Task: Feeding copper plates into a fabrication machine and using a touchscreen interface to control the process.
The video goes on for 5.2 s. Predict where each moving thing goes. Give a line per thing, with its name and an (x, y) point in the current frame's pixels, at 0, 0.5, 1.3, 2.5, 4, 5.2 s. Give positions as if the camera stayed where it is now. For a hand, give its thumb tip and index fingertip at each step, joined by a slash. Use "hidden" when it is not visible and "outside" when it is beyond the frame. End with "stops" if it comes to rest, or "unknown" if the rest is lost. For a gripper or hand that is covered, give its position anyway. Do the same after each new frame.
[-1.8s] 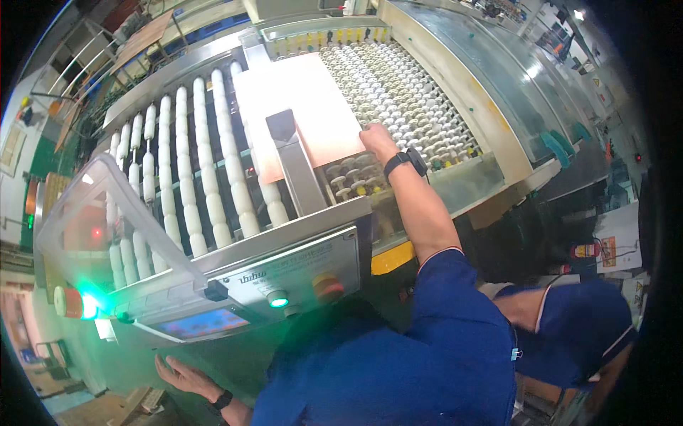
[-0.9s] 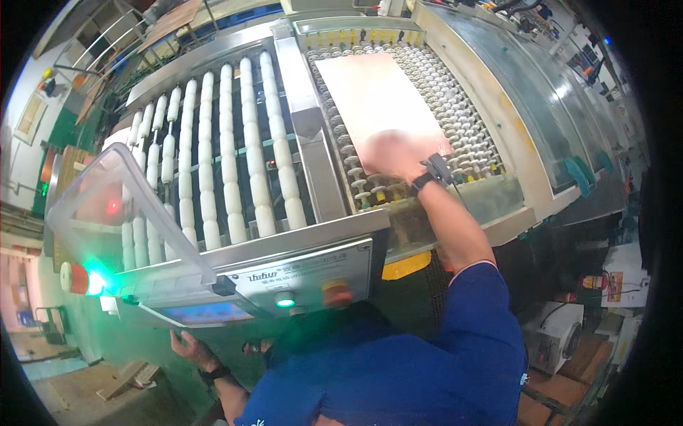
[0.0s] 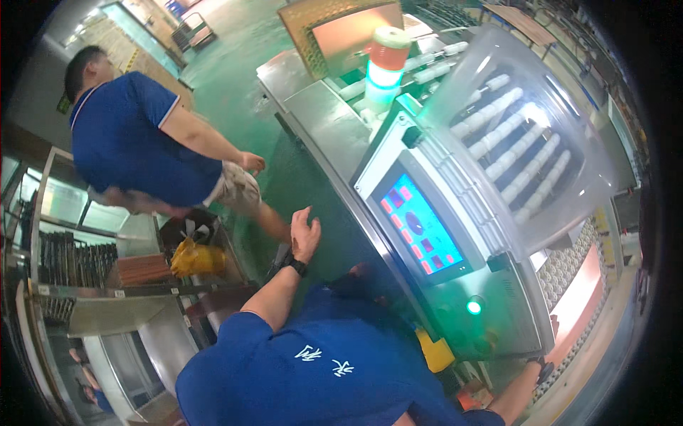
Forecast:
rectangular copper plate: (576, 298) (579, 320) (582, 319) (579, 350) stops
left hand: (316, 218)/(310, 207) (302, 233)/(297, 222) (310, 247)/(305, 239) (317, 143)/(309, 133) (353, 145)/(352, 132) (334, 150)/(334, 138)
right hand: (544, 320)/(545, 325) (540, 322)/(539, 324) (543, 329)/(549, 325) (527, 333)/(531, 335) (517, 267)/(522, 263) (523, 349)/(525, 345)

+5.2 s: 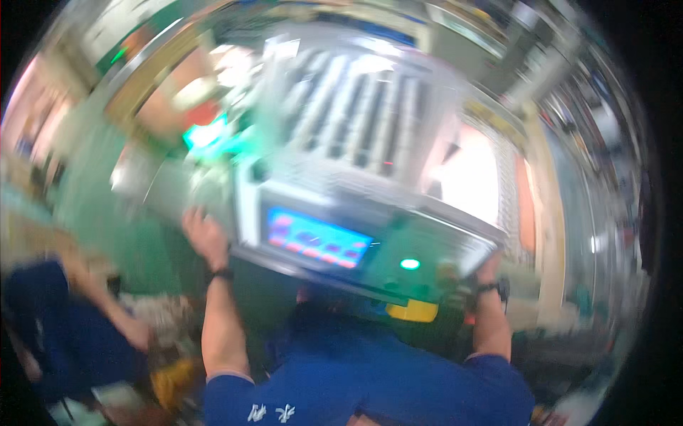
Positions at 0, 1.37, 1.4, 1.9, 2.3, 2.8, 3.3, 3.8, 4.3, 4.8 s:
rectangular copper plate: (468, 179) (486, 188) (487, 188) (491, 192) (496, 195) (474, 186) stops
left hand: (208, 219)/(201, 209) (201, 212)/(195, 199) (201, 212)/(195, 199) (203, 210)/(198, 199) (205, 213)/(200, 201) (214, 215)/(208, 202) (220, 213)/(215, 199) (238, 199)/(234, 185) stops
right hand: (484, 244)/(482, 240) (478, 230)/(478, 230) (479, 231)/(478, 231) (480, 231)/(480, 234) (480, 231)/(479, 233) (500, 245)/(498, 245) (478, 319)/(482, 311) (308, 290)/(332, 262) (274, 279)/(302, 240) (275, 274)/(302, 237)

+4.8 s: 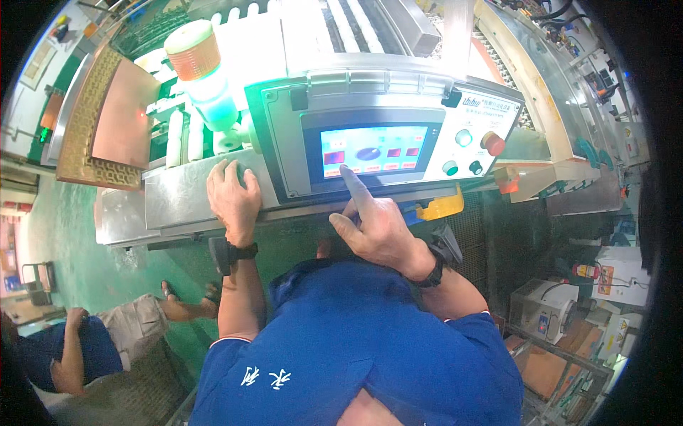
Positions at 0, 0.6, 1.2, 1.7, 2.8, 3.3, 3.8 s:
right hand: (336, 221)/(349, 167) (331, 243)/(325, 193) (321, 242)/(317, 191) (320, 242)/(316, 195) (322, 239)/(315, 200) (318, 242)/(309, 204) (327, 244)/(316, 208)

